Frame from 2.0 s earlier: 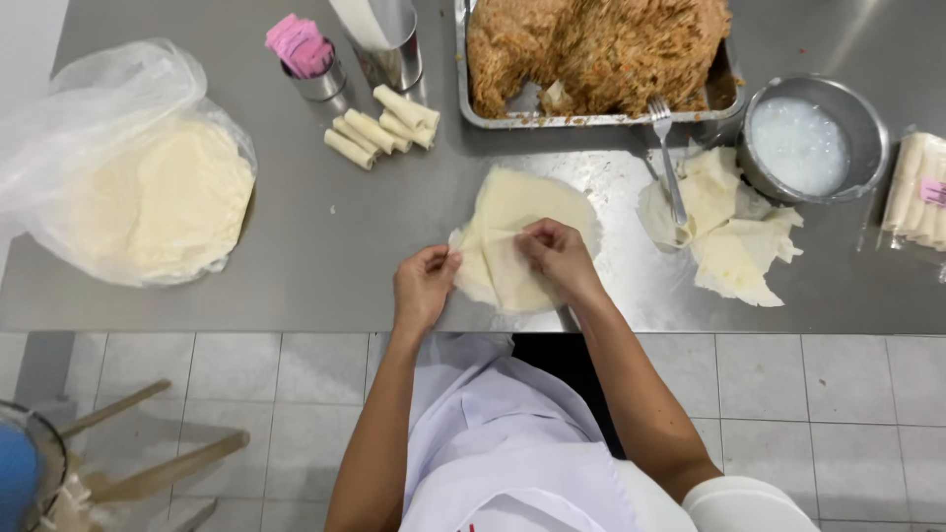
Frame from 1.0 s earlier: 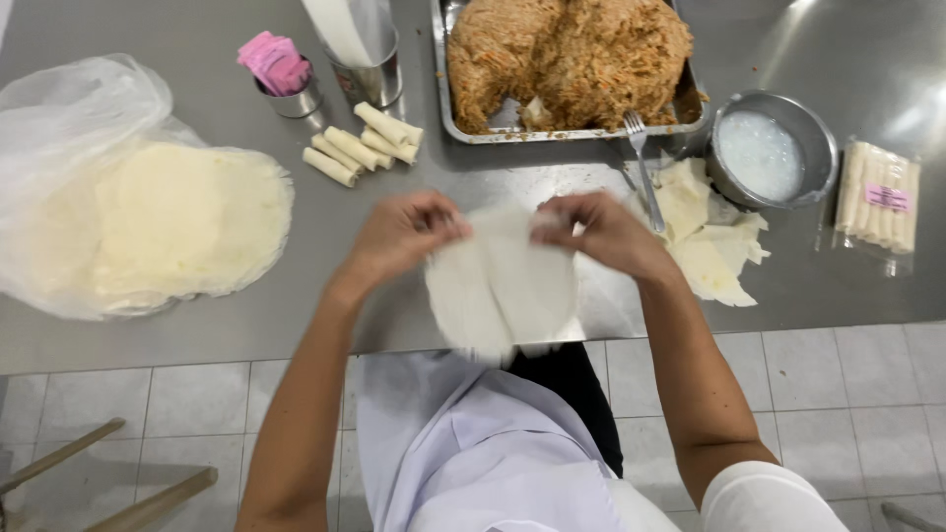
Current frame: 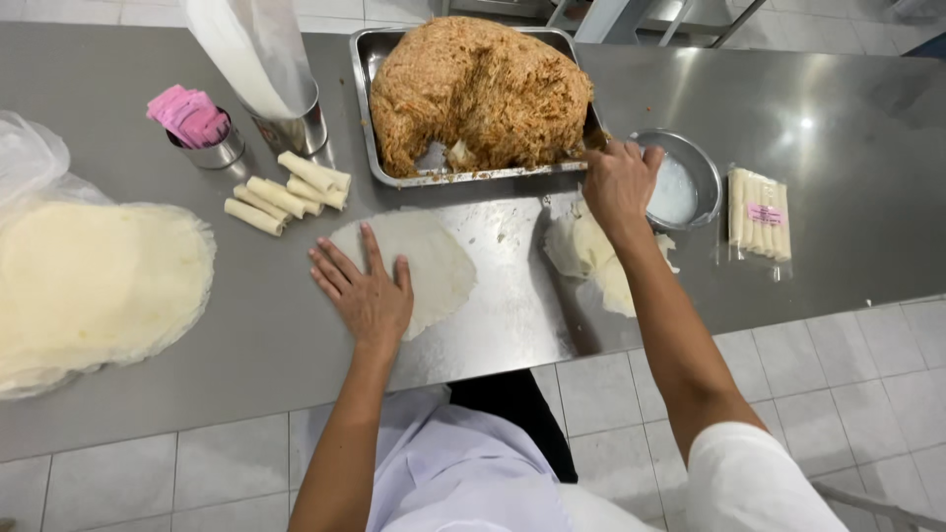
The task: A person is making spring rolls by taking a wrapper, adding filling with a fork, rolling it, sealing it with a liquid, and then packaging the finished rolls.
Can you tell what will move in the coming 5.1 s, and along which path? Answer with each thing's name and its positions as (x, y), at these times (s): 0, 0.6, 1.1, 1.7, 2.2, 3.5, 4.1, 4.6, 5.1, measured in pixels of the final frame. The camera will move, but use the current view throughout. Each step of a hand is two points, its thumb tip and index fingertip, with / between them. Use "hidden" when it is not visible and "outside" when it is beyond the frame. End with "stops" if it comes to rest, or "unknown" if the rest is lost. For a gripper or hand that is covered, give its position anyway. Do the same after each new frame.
metal fork: (597, 146) (468, 283) (546, 189) (553, 210) stops
spring roll wrapper: (405, 272) (391, 270) (389, 258) (385, 254) (408, 247) (396, 319) (404, 300) (409, 289) (402, 287)
left hand: (404, 268)/(363, 238) (405, 347)/(405, 346) (427, 289)/(408, 284) (357, 290)/(353, 290) (408, 293)/(409, 263) (413, 361)/(411, 351) (419, 341)/(420, 318) (406, 311)/(400, 310) (400, 309)/(392, 303)
right hand: (599, 171)/(584, 172) (494, 286)/(483, 286) (537, 218)/(543, 185) (386, 292)/(376, 289) (418, 265)/(420, 263) (394, 344)/(368, 314) (421, 347)/(417, 325) (428, 317)/(427, 316) (420, 303)/(419, 301)

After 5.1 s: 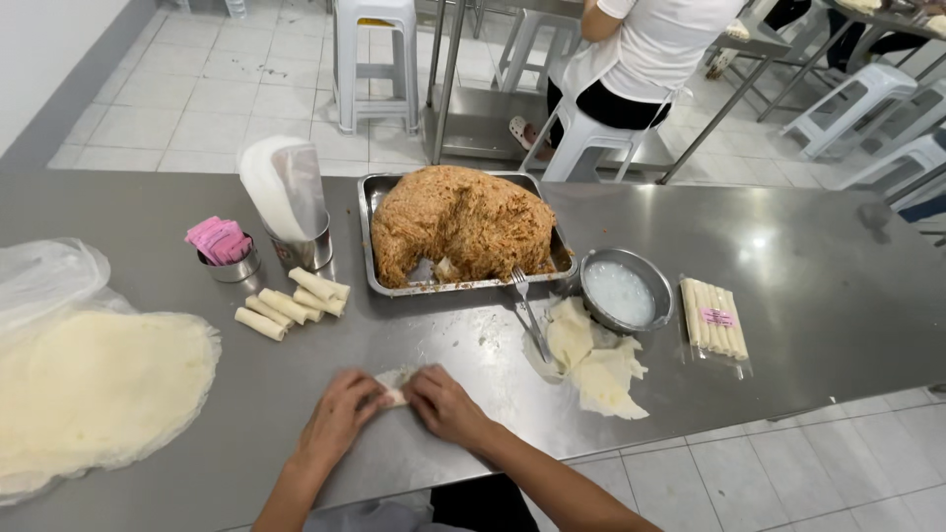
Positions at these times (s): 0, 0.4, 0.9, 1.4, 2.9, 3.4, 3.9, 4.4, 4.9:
thin stack of round wrappers: (115, 381) (115, 381) (115, 381) (115, 381) (209, 384) (415, 391) (423, 413) (379, 372) (116, 405)
spring roll wrapper: (393, 389) (389, 375) (389, 361) (370, 364) (293, 308) stops
left hand: (391, 410)/(384, 405) (387, 364)/(381, 366) (385, 355)/(387, 361) (360, 373)/(365, 364) (266, 409)/(278, 404) (323, 437)/(381, 427) (381, 477)/(366, 456) (384, 398)/(356, 399) (409, 468)/(398, 409)
right hand: (410, 403)/(409, 401) (401, 365)/(411, 371) (402, 369)/(391, 363) (420, 349)/(408, 336) (280, 357)/(273, 379) (393, 475)/(395, 525) (396, 461)/(397, 459) (378, 402)/(400, 382) (403, 428)/(405, 419)

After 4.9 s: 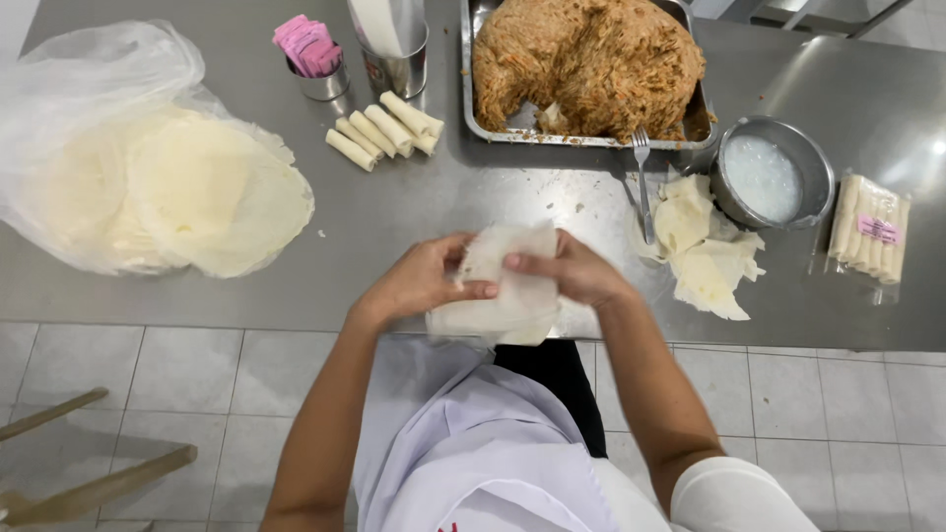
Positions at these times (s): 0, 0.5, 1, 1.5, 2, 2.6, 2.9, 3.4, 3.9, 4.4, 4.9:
metal fork: (645, 186) (645, 186) (713, 142) (661, 168) (511, 261) (636, 190) stops
spring roll wrapper: (500, 284) (464, 220) (454, 230) (454, 230) (454, 230) (454, 216) (452, 211) (463, 207) (490, 250) (481, 263) (483, 264)
left hand: (502, 310)/(492, 253) (413, 250)/(436, 245) (508, 215)/(497, 184) (506, 289)/(496, 270) (476, 295)/(476, 293) (453, 245)/(453, 245) (410, 234)/(413, 243) (478, 254)/(486, 234) (477, 293)/(495, 282) (493, 317)/(493, 306) (490, 311)/(492, 303)
right hand: (500, 271)/(501, 263) (520, 275)/(506, 271) (720, 157)/(715, 151) (670, 187)/(667, 175) (530, 272)/(517, 267) (516, 230)/(514, 231) (456, 245)/(447, 240) (505, 214)/(509, 227) (782, 143)/(806, 131) (497, 265)/(478, 228) (500, 233)/(490, 207)

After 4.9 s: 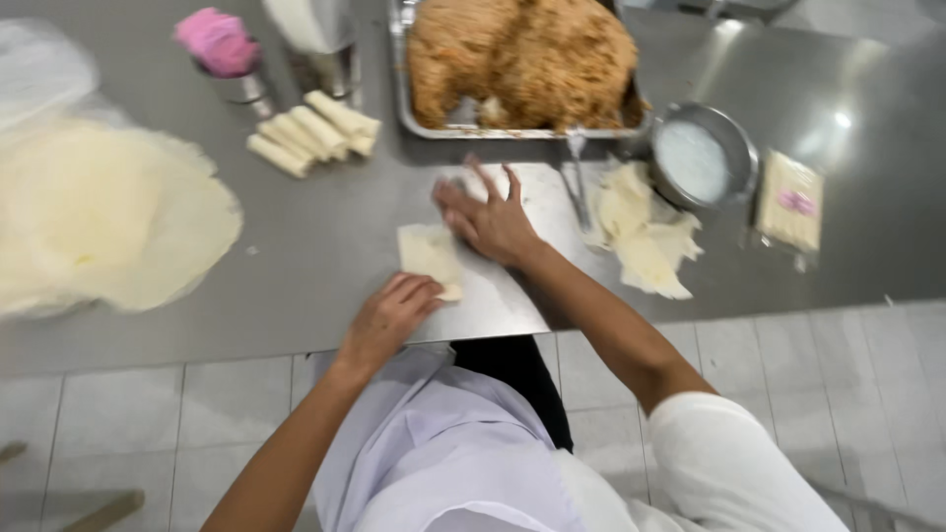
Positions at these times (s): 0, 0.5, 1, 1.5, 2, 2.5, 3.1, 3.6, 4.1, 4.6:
thin stack of round wrappers: (139, 220) (139, 220) (139, 220) (139, 220) (139, 220) (139, 220) (108, 215) (334, 223) (453, 237) (454, 230)
spring roll wrapper: (429, 262) (432, 252) (429, 238) (423, 243) (430, 231) (422, 211) (310, 95) (324, 108) stops
left hand: (442, 309)/(444, 300) (435, 294)/(431, 265) (425, 273)/(432, 255) (424, 271)/(427, 249) (428, 238)/(421, 234) (414, 209)/(413, 217) (240, 228)/(214, 224) (342, 215)/(317, 169) (365, 261)/(388, 269) (401, 277)/(393, 262)
right hand: (446, 226)/(434, 199) (451, 287)/(447, 271) (452, 265)/(446, 256) (444, 260)/(438, 245) (442, 242)/(440, 234) (430, 218)/(428, 222) (301, 111)/(311, 109) (369, 210)/(367, 180) (459, 290)/(456, 257) (415, 295)/(421, 275)

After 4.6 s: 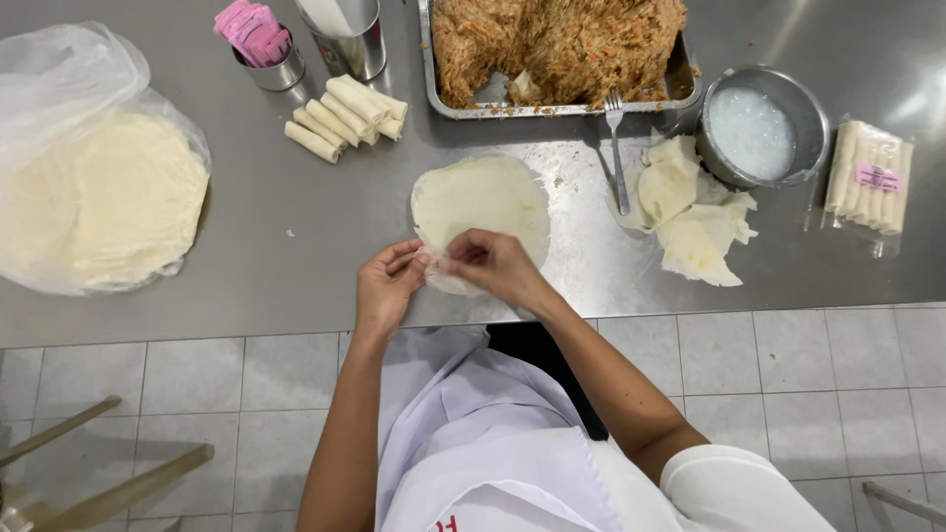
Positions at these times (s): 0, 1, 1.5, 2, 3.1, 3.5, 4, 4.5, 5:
metal fork: (618, 152) (618, 152) (618, 152) (618, 152) (674, 112) (597, 133) (506, 238) (617, 159) (617, 159)
thin stack of round wrappers: (480, 219) (479, 228) (450, 184) (171, 177) (197, 188) stops
spring roll wrapper: hidden hidden (459, 211) (491, 204) (443, 214) (441, 209) (441, 209) (442, 200) (443, 186)
left hand: (430, 265)/(423, 250) (429, 233)/(424, 234) (405, 181)/(399, 172) (312, 195)/(280, 173) (472, 185)/(458, 173) (473, 246)/(460, 212) (460, 287)/(461, 279) (464, 265)/(463, 255) (413, 224)/(406, 214)
right hand: (442, 283)/(449, 263) (466, 234)/(474, 224) (495, 175)/(499, 168) (507, 185)/(502, 209) (689, 138)/(674, 131) (625, 155)/(605, 143) (524, 241)/(519, 243) (471, 263)/(462, 245) (454, 231)/(443, 229)

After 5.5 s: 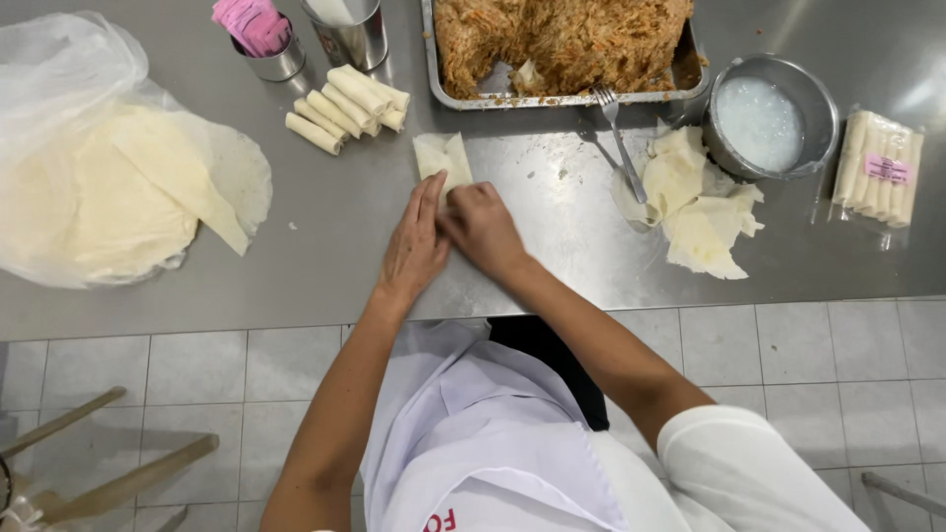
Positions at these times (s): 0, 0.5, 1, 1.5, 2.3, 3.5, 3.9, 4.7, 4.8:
thin stack of round wrappers: (195, 176) (195, 176) (195, 176) (195, 176) (195, 176) (195, 176) (186, 171) (444, 180) (455, 114)
spring roll wrapper: (443, 171) (466, 242) (458, 239) (464, 225) (460, 227) (451, 183) (389, 117) hidden hidden
left hand: (442, 241)/(444, 180) (460, 293)/(467, 280) (467, 294)/(465, 284) (466, 276)/(466, 265) (463, 240)/(462, 241) (451, 181)/(447, 191) (228, 177)/(194, 178) (392, 147)/(388, 137) (393, 144)/(387, 136)
right hand: (439, 224)/(449, 213) (775, 100)/(739, 134) (466, 236)/(441, 205) (474, 281)/(471, 267) (475, 240)/(474, 240) (467, 198)/(456, 190) (406, 143)/(403, 133) (484, 157)/(475, 131) (496, 126)/(492, 112)

